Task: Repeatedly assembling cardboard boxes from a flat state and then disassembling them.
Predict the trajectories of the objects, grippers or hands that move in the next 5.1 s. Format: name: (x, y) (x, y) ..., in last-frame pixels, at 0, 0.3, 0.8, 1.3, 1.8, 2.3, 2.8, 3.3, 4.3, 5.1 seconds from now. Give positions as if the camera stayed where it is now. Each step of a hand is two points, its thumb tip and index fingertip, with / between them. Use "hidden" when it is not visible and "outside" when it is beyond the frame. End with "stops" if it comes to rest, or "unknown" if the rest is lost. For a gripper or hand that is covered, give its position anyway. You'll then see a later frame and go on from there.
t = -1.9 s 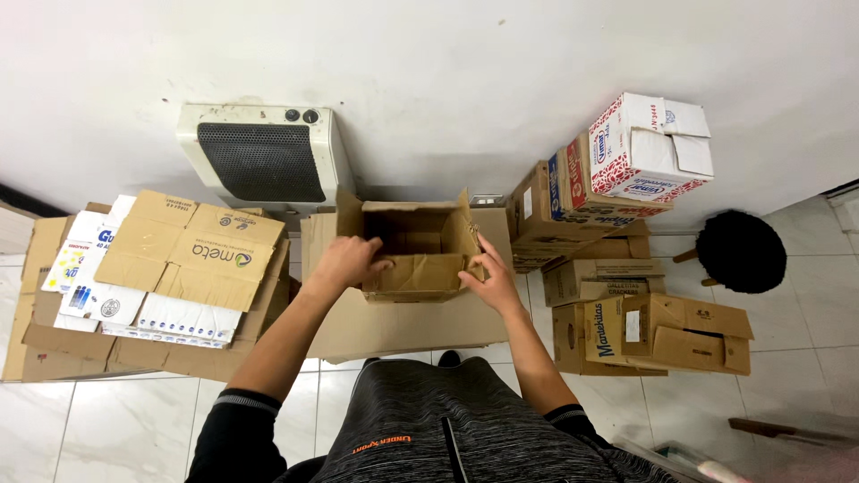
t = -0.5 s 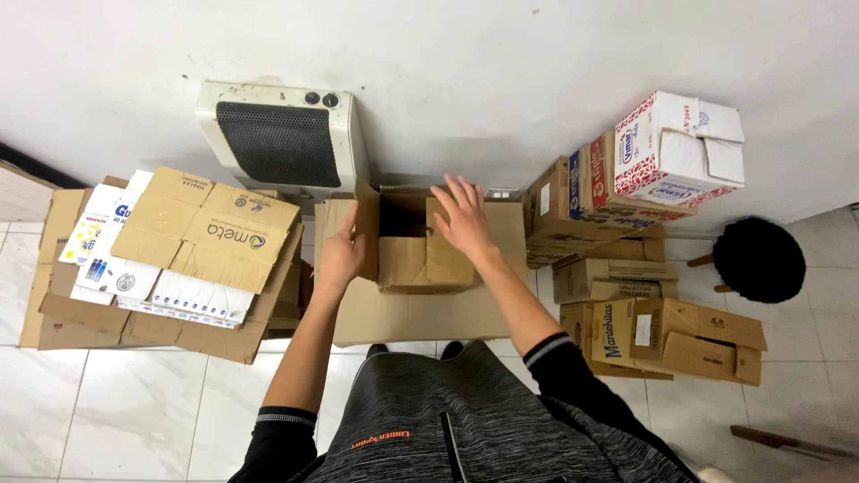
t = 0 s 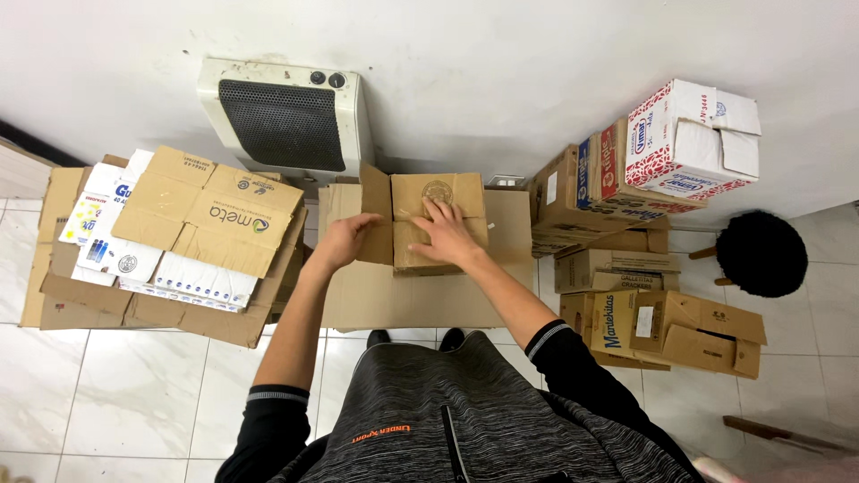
small plain brown cardboard box: (429, 223) (432, 222) (431, 225) (447, 221) (446, 221) (436, 220) (427, 222) (500, 251) (581, 295) (536, 286)
left hand: (368, 227)/(385, 217) (380, 230)/(387, 218) (388, 246)/(380, 232) (424, 236)/(427, 212) (400, 220)/(419, 215) (389, 224)/(374, 213) (377, 227)/(374, 225) (458, 264)/(435, 246) (527, 317)/(511, 306) (512, 355)/(495, 346)
right hand: (405, 248)/(409, 220) (398, 263)/(409, 222) (415, 274)/(422, 237) (431, 262)/(432, 242) (423, 248)/(430, 220) (464, 232)/(493, 214) (454, 237)/(467, 239) (511, 278)/(517, 279) (570, 332)/(571, 325) (532, 317)/(539, 311)

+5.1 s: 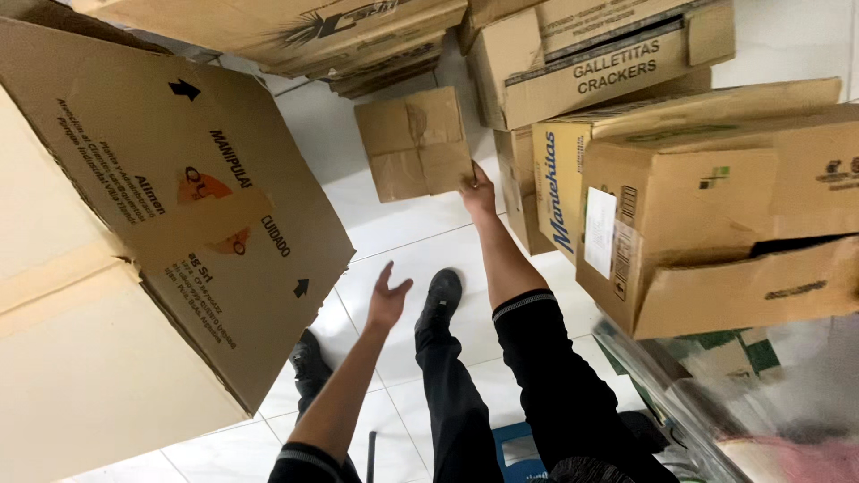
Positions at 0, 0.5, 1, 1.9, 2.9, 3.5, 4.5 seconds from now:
small plain brown cardboard box: (413, 144) (387, 130) stops
left hand: (411, 278)/(391, 262) (403, 325)/(392, 303) (320, 462)/(319, 433) outside outside outside outside
right hand: (457, 173)/(469, 154) (441, 203)/(470, 187) (430, 418)/(432, 418) (6, 481)/(35, 464) outside outside outside

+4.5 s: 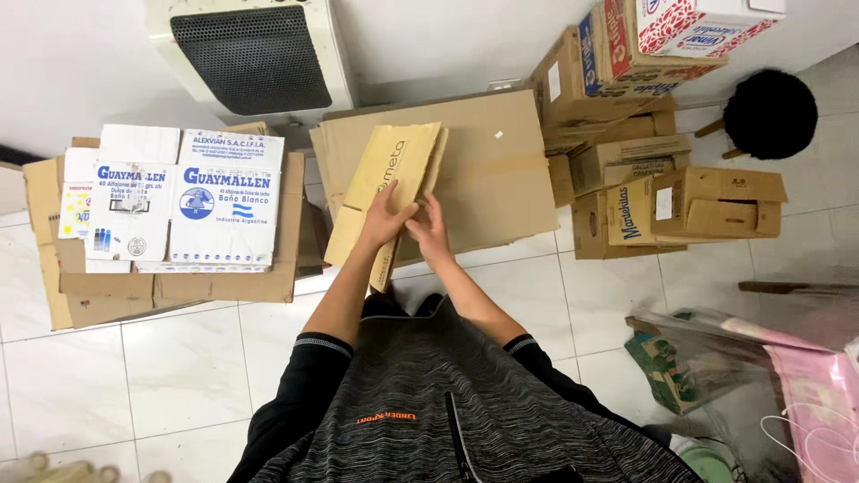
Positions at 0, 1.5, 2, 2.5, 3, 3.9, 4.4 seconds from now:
tan Meta cardboard box: (387, 195) (475, 130) (460, 136) (457, 141) (461, 146) stops
left hand: (419, 207)/(398, 180) (473, 152)/(456, 120) (452, 163)/(447, 118) (408, 162)/(389, 133) (414, 169)/(420, 151) (419, 141)/(413, 134) (433, 158)/(398, 147)
right hand: (405, 217)/(428, 190) (542, 131)/(539, 122) (503, 154)/(495, 138) (485, 133)/(471, 98) (460, 187)/(448, 151) (467, 196)/(452, 162) (491, 136)/(504, 115)

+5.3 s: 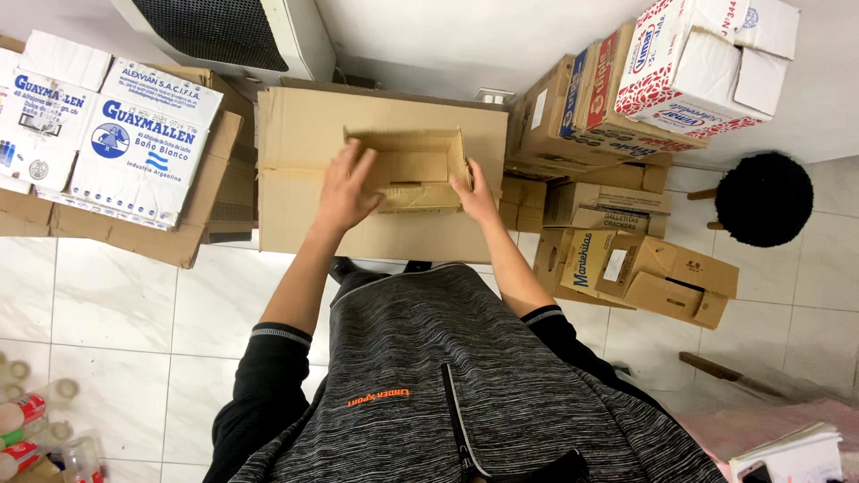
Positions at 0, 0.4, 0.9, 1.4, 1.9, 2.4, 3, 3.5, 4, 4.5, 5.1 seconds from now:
tan Meta cardboard box: (407, 170) (407, 166) (404, 168) (395, 167) (406, 165) (406, 172) (408, 168) (412, 173) (398, 171) (420, 173) (616, 147)
left hand: (378, 195)/(374, 150) (381, 196)/(385, 140) (372, 180)/(383, 144) (343, 180)/(331, 139) (349, 179)/(362, 156) (368, 158)/(350, 153) (388, 184)/(379, 137) (381, 177)/(359, 137) (355, 166)/(342, 151) (376, 152)/(363, 135) (582, 144)/(572, 106)
right hand: (445, 171)/(468, 156) (473, 172)/(474, 170) (427, 192)/(424, 167) (421, 167)/(407, 140) (391, 209)/(389, 164) (393, 212)/(387, 180) (394, 204)/(390, 159) (439, 173)/(465, 157) (426, 169)/(444, 177) (471, 177)/(476, 184) (721, 204)/(710, 184)

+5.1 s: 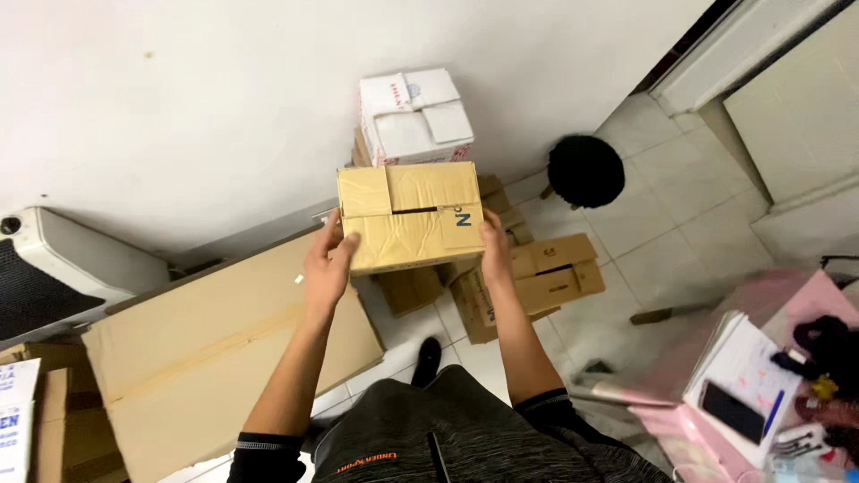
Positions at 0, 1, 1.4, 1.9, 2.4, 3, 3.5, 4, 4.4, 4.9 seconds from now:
tan Meta cardboard box: (409, 216) (431, 81) (424, 101) stops
white and blue Guaymallen box: (16, 419) (16, 419) (16, 419) (16, 419) (16, 419) (8, 418) (80, 398) (69, 401) (163, 354) (262, 324)
left hand: (353, 237)/(336, 214) (371, 119)/(341, 111) (316, 316)/(311, 314) outside outside outside outside outside outside (67, 396)/(107, 373)
right hand: (480, 220)/(477, 207) (491, 85)/(480, 82) (509, 191)/(501, 212) (335, 422)/(357, 420) (180, 462)/(199, 466) outside/(33, 438) outside/(62, 412) (70, 406)/(102, 380) (202, 384)/(214, 354) (322, 376)/(334, 356)

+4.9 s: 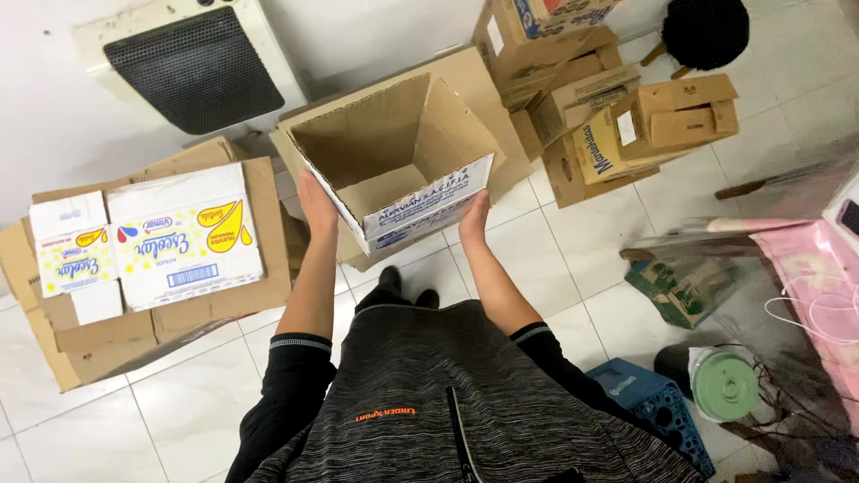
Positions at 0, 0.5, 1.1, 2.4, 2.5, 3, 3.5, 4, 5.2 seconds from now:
white and blue Guaymallen box: (393, 161) (413, 140) (421, 141) (420, 134) (419, 131) (423, 134) (432, 129) (430, 135) (410, 122)
left hand: (301, 166)/(311, 162) (339, 112)/(354, 118) (341, 92)/(331, 79) (389, 162)/(360, 117) (389, 164)/(376, 126) (390, 158)/(387, 145) (406, 136)/(408, 97) (409, 141)/(377, 110) (409, 167)/(368, 133)
right hand: (485, 185)/(483, 176) (494, 156)/(493, 150) (472, 153)/(489, 123) (421, 140)/(413, 120) (421, 153)/(409, 126) (423, 168)/(420, 144) (427, 158)/(425, 131) (436, 135)/(437, 108) (464, 136)/(468, 100)

